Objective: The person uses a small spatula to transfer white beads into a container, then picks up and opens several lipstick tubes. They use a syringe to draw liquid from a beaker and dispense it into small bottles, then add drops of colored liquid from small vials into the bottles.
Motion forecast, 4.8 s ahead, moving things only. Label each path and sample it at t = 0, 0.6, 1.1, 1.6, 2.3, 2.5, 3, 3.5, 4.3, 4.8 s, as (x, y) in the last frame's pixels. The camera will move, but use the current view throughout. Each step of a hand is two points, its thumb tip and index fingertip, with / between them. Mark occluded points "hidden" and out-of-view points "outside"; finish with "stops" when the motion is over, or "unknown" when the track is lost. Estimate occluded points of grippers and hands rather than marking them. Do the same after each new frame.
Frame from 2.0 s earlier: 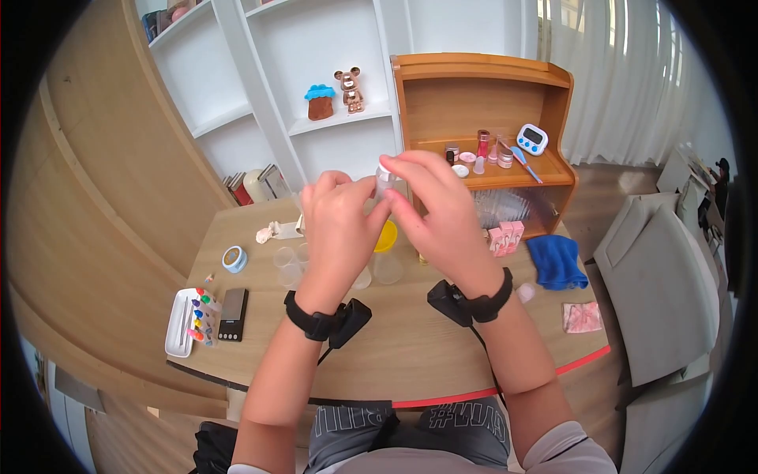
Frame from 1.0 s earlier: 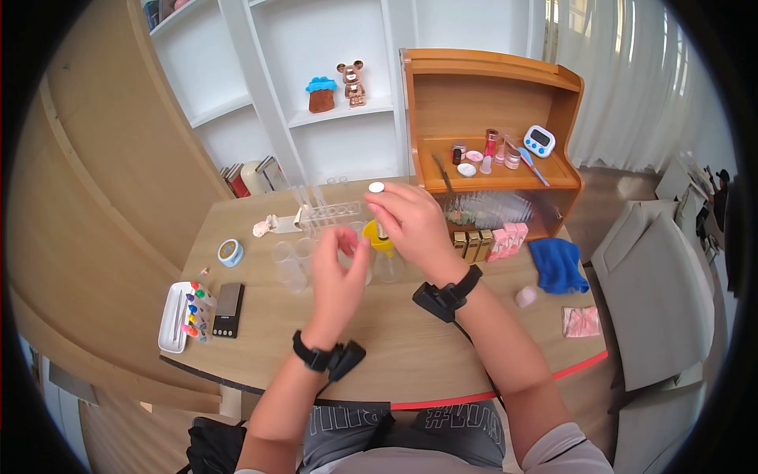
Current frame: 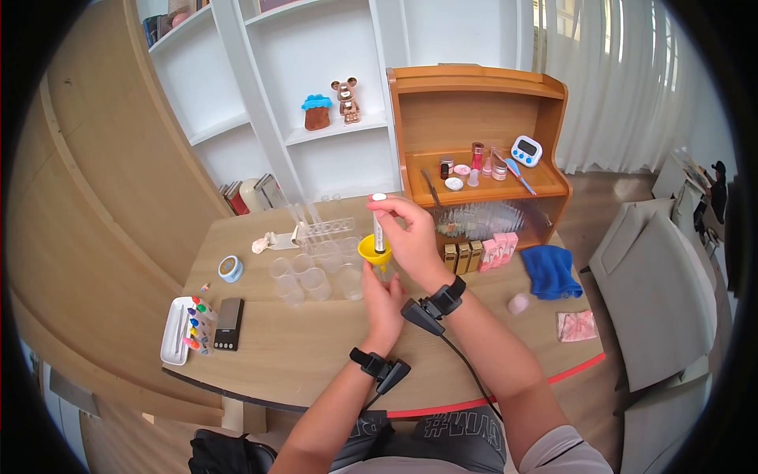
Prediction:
clear syringe with white plunger: (379, 226) (381, 230) (390, 239) (395, 247) (395, 252) (397, 249) (399, 250) (404, 244) (403, 236) (405, 238)
yellow funnel: (374, 251) (390, 262) (390, 263) (397, 270) (397, 270) (398, 271) (395, 273) (398, 276) stops
clear conical flask: (384, 274) (391, 285) (389, 286) (390, 289) (394, 287) (395, 288) (394, 290) (396, 292) stops
left hand: (395, 275)/(370, 255) (397, 284)/(385, 268) (392, 280)/(380, 262) (394, 284)/(385, 264) (394, 284)/(386, 268) (395, 284)/(387, 267) (394, 283)/(386, 269) (395, 285)/(389, 271) stops
right hand: (378, 212)/(371, 206) (376, 211)/(370, 201) (385, 224)/(382, 212) (389, 231)/(388, 220) (382, 238)/(380, 227) (388, 236)/(391, 226) (391, 229)/(394, 220) (399, 227)/(405, 225) (409, 223)/(414, 222) (405, 226)/(412, 219)

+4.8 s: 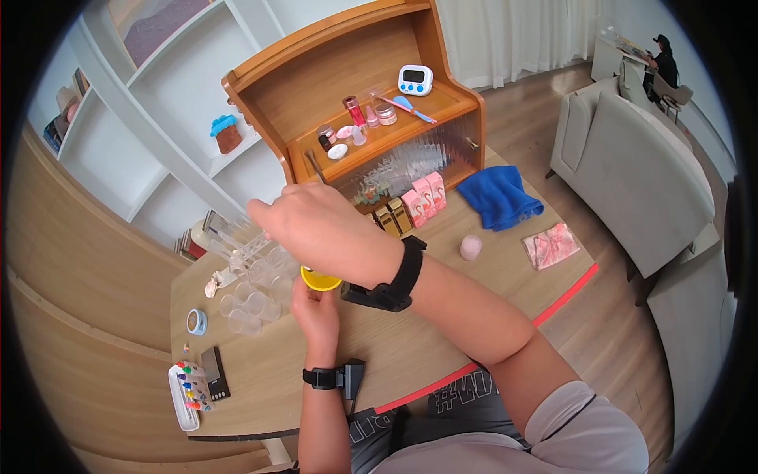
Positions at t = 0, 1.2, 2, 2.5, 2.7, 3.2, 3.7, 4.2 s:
clear syringe with white plunger: (282, 242) (257, 212) (267, 221) (265, 227) (266, 228) (274, 216) stops
right hand: (278, 229)/(280, 219) (263, 210)/(274, 195) (262, 230)/(276, 213) (266, 239)/(282, 230) (269, 244)/(281, 233) (272, 233)/(283, 222) (276, 233)/(288, 226) (269, 227)/(289, 220)

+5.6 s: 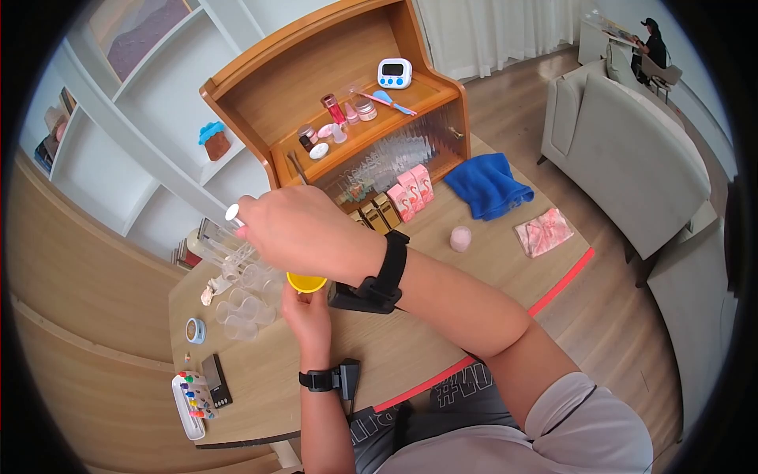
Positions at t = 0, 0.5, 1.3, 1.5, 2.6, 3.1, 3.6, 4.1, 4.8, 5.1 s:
right hand: (256, 232)/(261, 225) (251, 237)/(262, 229) (247, 242)/(257, 234) (247, 238)/(256, 231) (243, 238)/(255, 225) (244, 232)/(260, 220) (236, 228)/(254, 215) (234, 223)/(251, 211) (236, 217)/(255, 205) (237, 216)/(255, 202)

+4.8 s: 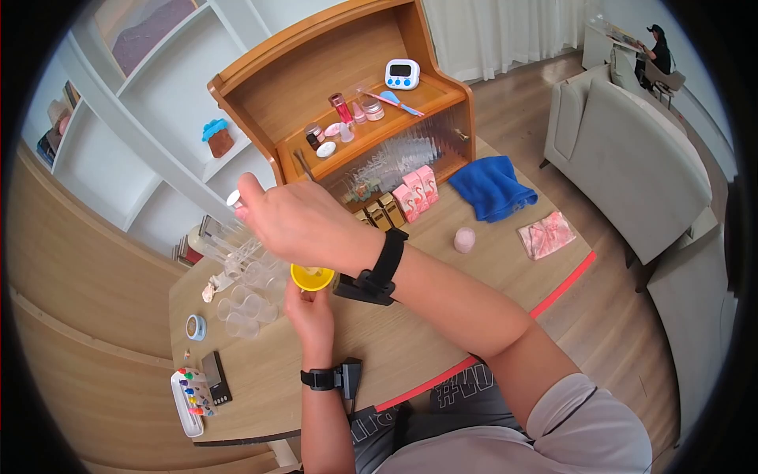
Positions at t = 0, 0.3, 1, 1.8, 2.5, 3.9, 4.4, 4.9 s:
clear syringe with white plunger: (240, 206) (243, 205) (253, 226) (246, 204) (247, 201) (252, 200) (221, 229) (216, 243)
yellow funnel: (311, 276) (311, 273) (305, 276) (310, 277) (309, 277) (277, 262) stops
left hand: (323, 278)/(309, 265) (323, 280)/(309, 266) (322, 278)/(307, 268) (321, 278)/(307, 265) (322, 279)/(307, 265) (304, 286)/(289, 283) (195, 277)/(195, 272) (221, 290)/(196, 247)
right hand: (243, 213)/(262, 201) (244, 213)/(263, 198) (260, 238)/(271, 224) (249, 214)/(267, 207) (250, 211)/(270, 206) (247, 152)/(262, 154) (216, 196)/(226, 189) (211, 212)/(224, 190)

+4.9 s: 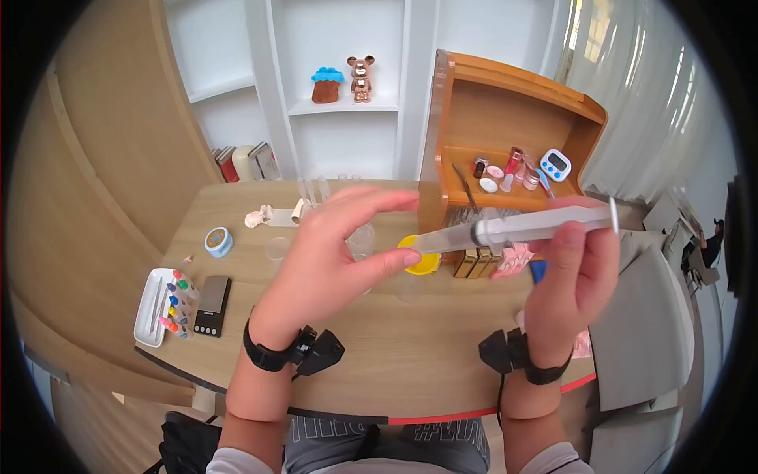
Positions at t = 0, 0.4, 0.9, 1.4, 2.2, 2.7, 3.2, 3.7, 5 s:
clear syringe with white plunger: (503, 230) (427, 223) (412, 224) (393, 212) (391, 219) (389, 224) (385, 227) (382, 228) (379, 232)
left hand: (404, 256)/(412, 198) (408, 259)/(410, 209) (395, 253)/(395, 216) (387, 234)/(393, 217) (385, 238)/(394, 213) (378, 242)/(386, 219) (375, 241)/(381, 221) (373, 243)/(378, 222) (374, 242)/(373, 226)
right hand: (563, 221)/(552, 204) (440, 215)/(446, 210) (430, 211)/(433, 209) (392, 237)/(443, 150) (383, 243)/(414, 170) (384, 241)/(409, 176) (383, 242)/(407, 184) (382, 240)/(398, 198) unknown

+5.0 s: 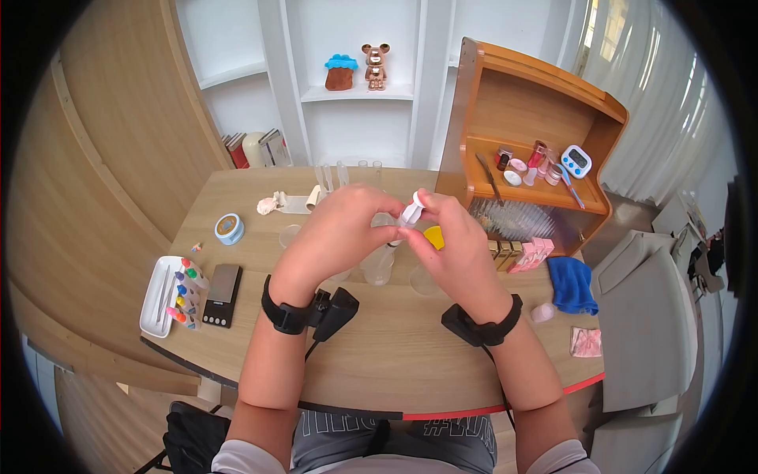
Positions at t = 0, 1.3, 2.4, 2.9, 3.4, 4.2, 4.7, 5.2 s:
clear syringe with white plunger: (405, 222) (405, 226) (408, 215) (410, 213) (422, 208) (422, 210) (432, 212) (420, 211)
left hand: (399, 232)/(399, 215) (401, 237)/(399, 219) (409, 223)/(408, 204) (410, 225)/(406, 200) (423, 221)/(424, 191) (421, 222)/(426, 191) (433, 223)/(439, 190) (419, 222)/(423, 192)

